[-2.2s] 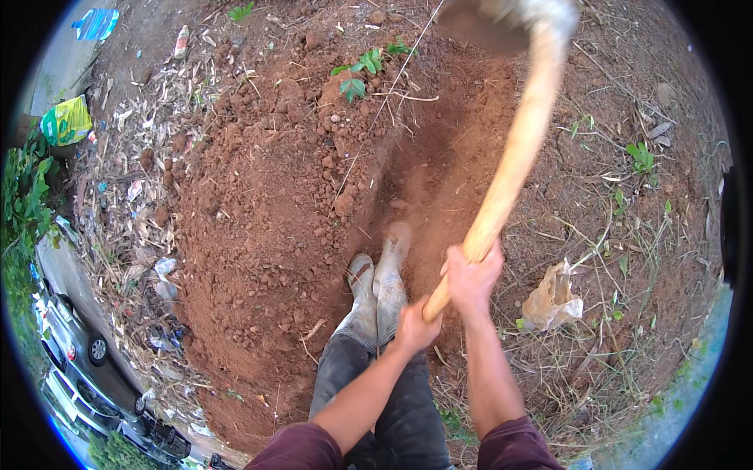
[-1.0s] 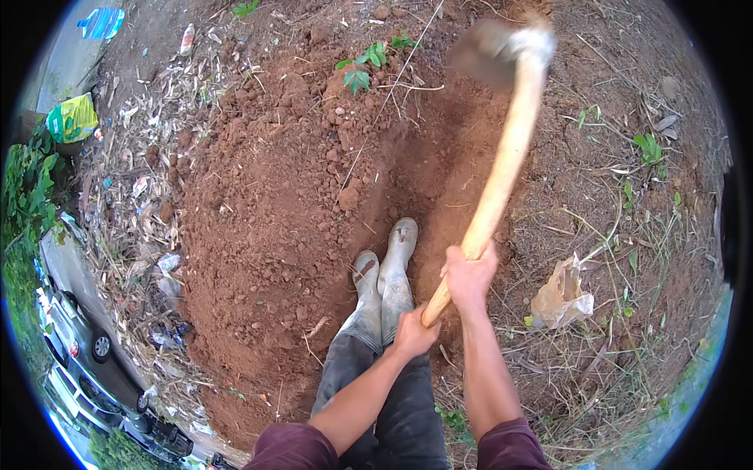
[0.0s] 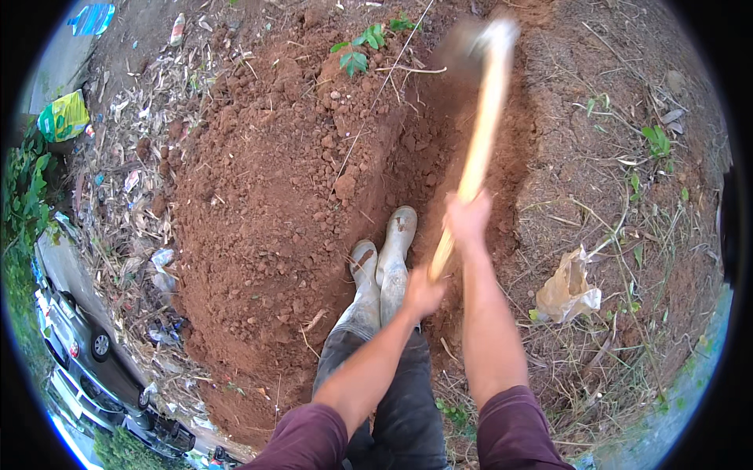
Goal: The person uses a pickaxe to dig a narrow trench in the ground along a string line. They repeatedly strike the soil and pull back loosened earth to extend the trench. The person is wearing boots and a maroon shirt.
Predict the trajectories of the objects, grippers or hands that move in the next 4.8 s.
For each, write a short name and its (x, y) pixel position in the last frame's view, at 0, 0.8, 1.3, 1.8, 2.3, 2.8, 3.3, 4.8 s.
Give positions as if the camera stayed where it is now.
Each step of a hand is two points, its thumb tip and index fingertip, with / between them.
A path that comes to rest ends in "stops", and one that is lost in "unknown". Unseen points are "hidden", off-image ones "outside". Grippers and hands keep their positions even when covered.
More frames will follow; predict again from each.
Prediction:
wooden-handled digging hoe (pickaxe): (481, 141) (455, 212) (468, 157) (638, 139) (458, 206) (443, 182) (607, 41) (470, 146)
left hand: (440, 276)/(439, 269) (432, 356)/(429, 346) (433, 287)/(431, 276) (468, 261)/(465, 255) (436, 363)/(432, 350) (442, 337)/(436, 328) (471, 161)/(469, 151) (458, 290)/(454, 278)
right hand: (448, 194)/(462, 189) (435, 279)/(443, 274) (445, 203)/(453, 199) (521, 192)/(542, 188) (433, 280)/(447, 272) (431, 240)/(446, 236) (515, 79)/(527, 79) (459, 205)/(467, 203)

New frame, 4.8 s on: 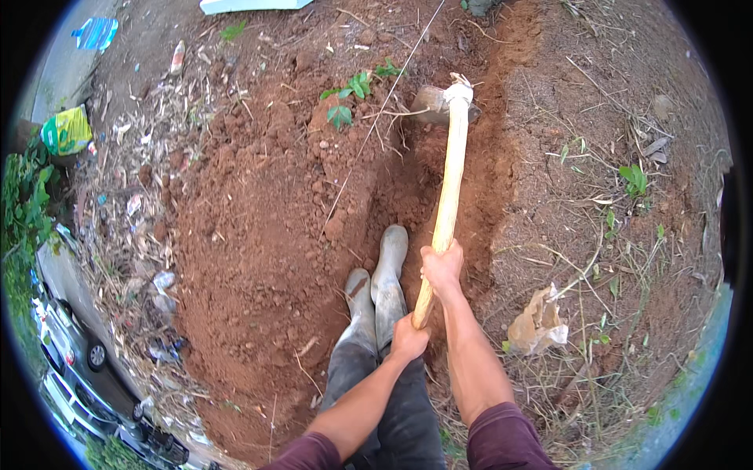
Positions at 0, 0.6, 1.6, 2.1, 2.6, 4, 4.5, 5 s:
wooden-handled digging hoe (pickaxe): (451, 188) (463, 176) (564, 165) (475, 163) (540, 91) (501, 133) (645, 108) (510, 134)
left hand: (432, 318)/(430, 308) (421, 304)/(422, 292) (436, 325)/(434, 313) (431, 306)/(427, 293) (446, 227)/(443, 215) (452, 265)/(450, 256) (479, 210)/(476, 205) (450, 299)/(444, 291)
right hand: (435, 246)/(444, 242) (435, 228)/(443, 225) (462, 265)/(478, 254) (445, 228)/(455, 221) (477, 154)/(487, 154) (462, 187)/(470, 187) (544, 130)/(558, 126) (466, 215)/(477, 206)

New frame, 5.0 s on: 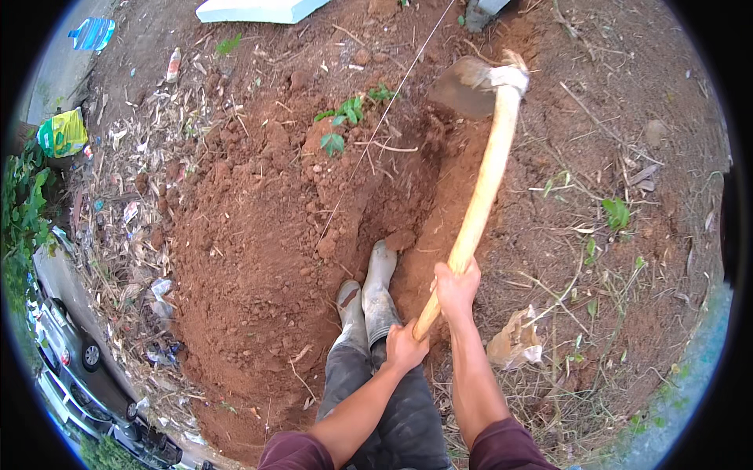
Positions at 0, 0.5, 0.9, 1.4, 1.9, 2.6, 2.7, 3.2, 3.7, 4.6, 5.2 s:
wooden-handled digging hoe (pickaxe): (487, 182) (483, 167) (611, 140) (464, 165) (571, 108) (544, 97) (463, 168) (586, 103) (512, 154) (550, 127) (453, 209)
left hand: (428, 326)/(423, 319) (442, 278)/(433, 274) (480, 277)/(474, 271) (442, 296)/(433, 294) (454, 202)/(448, 199) (460, 231)/(455, 227) (443, 291)/(438, 287) (480, 204)/(476, 199) (461, 311)/(458, 301) (494, 259)/(470, 256) (456, 310)/(450, 319)
right hand: (441, 260)/(452, 251) (451, 213)/(459, 210) (527, 202)/(545, 191) (438, 227)/(447, 225) (493, 143)/(498, 143) (486, 161)/(496, 159) (451, 215)/(459, 213) (518, 128)/(528, 129) (480, 233)/(492, 224) (501, 173)/(509, 167) (438, 230)/(457, 220)

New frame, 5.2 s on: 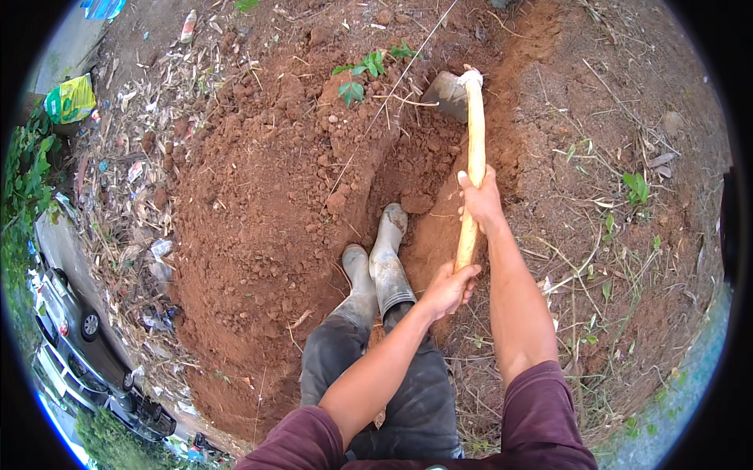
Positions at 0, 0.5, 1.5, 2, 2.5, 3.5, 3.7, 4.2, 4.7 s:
wooden-handled digging hoe (pickaxe): (476, 155) (440, 220) (275, 360) (423, 275) (420, 209) (435, 218) (418, 241) (390, 301) (309, 343)
left hand: (477, 266)/(470, 275) (439, 326)/(431, 333) (248, 469)/(247, 457) (342, 390)/(337, 368) (415, 307)/(414, 307) (426, 321)/(423, 318) (412, 342)/(408, 339) (395, 391)/(387, 392) (270, 460)/(266, 446)
right hand: (460, 178)/(478, 172) (427, 241)/(448, 229) (248, 372)/(260, 366) (366, 302)/(394, 295) (404, 258)/(438, 240) (419, 238)/(449, 223) (406, 263)/(439, 242) (380, 307)/(396, 296) (284, 356)/(303, 339)

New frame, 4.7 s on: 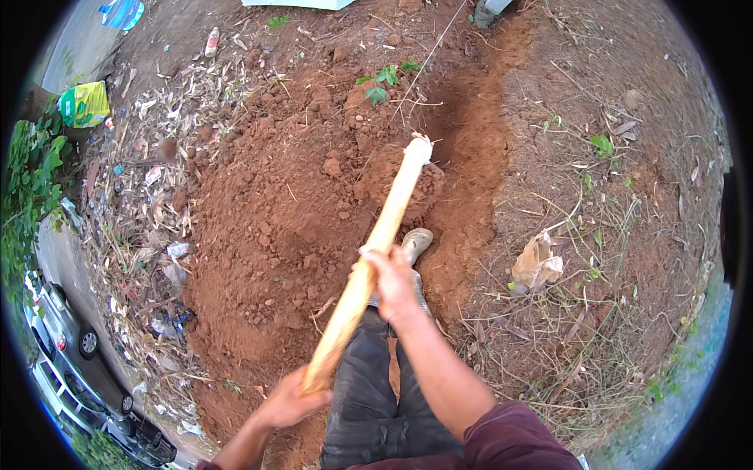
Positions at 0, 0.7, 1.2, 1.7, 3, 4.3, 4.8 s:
wooden-handled digging hoe (pickaxe): (381, 239) (458, 141) (428, 221) (423, 248) (439, 192) (420, 255) (365, 283)
left hand: (331, 392)/(325, 378) (443, 246)/(436, 235) (428, 307)/(427, 302) (443, 310)/(439, 312) (429, 270)/(424, 260) (441, 301)/(439, 312) (317, 423)/(317, 407)
right hand: (359, 253)/(370, 248) (444, 174)/(462, 169) (417, 258)/(435, 247) (414, 269)/(419, 269) (425, 220)/(444, 215) (414, 275)/(418, 275) (359, 289)/(359, 281)

